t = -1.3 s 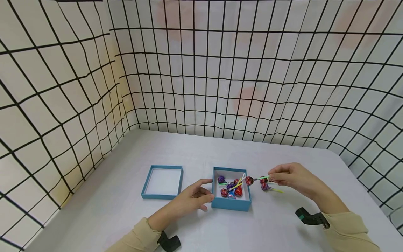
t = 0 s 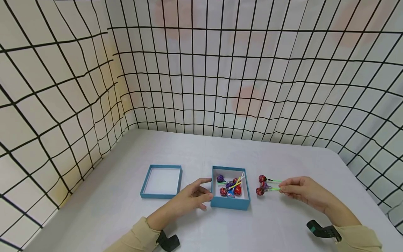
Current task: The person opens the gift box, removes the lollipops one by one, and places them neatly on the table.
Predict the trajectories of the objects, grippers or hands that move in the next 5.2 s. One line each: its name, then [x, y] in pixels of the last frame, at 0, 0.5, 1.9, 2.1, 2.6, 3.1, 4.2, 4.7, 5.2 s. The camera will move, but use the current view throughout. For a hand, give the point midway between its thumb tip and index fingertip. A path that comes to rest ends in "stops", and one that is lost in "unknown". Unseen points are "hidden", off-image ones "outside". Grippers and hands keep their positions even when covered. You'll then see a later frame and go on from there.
right hand: [282, 188] [283, 190] [286, 193] [286, 193] [286, 193] [286, 191] [261, 170] [251, 171] [245, 174]

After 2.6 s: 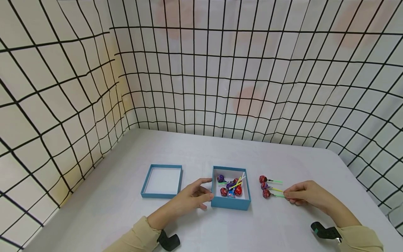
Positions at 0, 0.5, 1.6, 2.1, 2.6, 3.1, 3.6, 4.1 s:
right hand: [287, 193] [286, 191] [262, 171] [251, 171] [246, 175] [242, 177] [242, 180] [241, 183]

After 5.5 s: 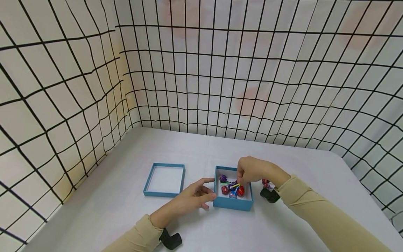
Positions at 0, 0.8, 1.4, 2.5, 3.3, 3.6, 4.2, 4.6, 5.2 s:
red lollipop with yellow stick: [227, 190] [226, 186] [230, 180] [244, 180] [255, 183] [258, 185] [263, 190] [267, 195] [272, 201]
right hand: [242, 184] [243, 182] [248, 178] [263, 180] [274, 185] [278, 187] [284, 193] [288, 197] [293, 202]

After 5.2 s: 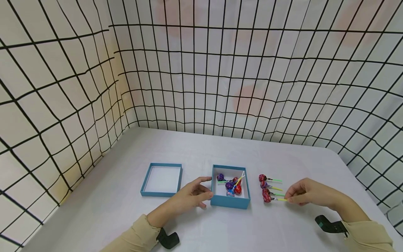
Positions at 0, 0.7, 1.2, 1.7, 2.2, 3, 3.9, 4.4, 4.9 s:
right hand: [289, 199] [289, 201] [289, 202] [289, 202] [289, 202] [288, 200] [270, 180] [251, 173] [244, 174]

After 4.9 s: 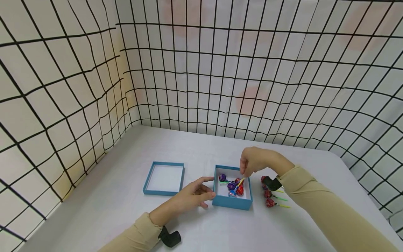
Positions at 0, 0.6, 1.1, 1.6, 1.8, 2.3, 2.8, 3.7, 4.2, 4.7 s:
blue lollipop with yellow stick: [233, 193] [233, 193] [233, 193] [232, 193] [231, 193] [232, 193] [227, 193] [225, 187] [232, 182] [241, 179]
right hand: [246, 175] [245, 178] [246, 179] [245, 180] [245, 180] [242, 180] [238, 181] [239, 176] [248, 172] [258, 173]

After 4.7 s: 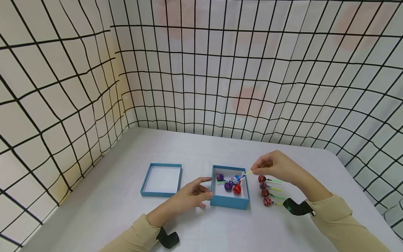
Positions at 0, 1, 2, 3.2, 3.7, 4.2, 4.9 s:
blue lollipop with yellow stick: [237, 178] [261, 191] [268, 208] stops
right hand: [254, 172] [281, 186] [289, 203] [289, 210] [288, 211] [290, 206] [282, 181]

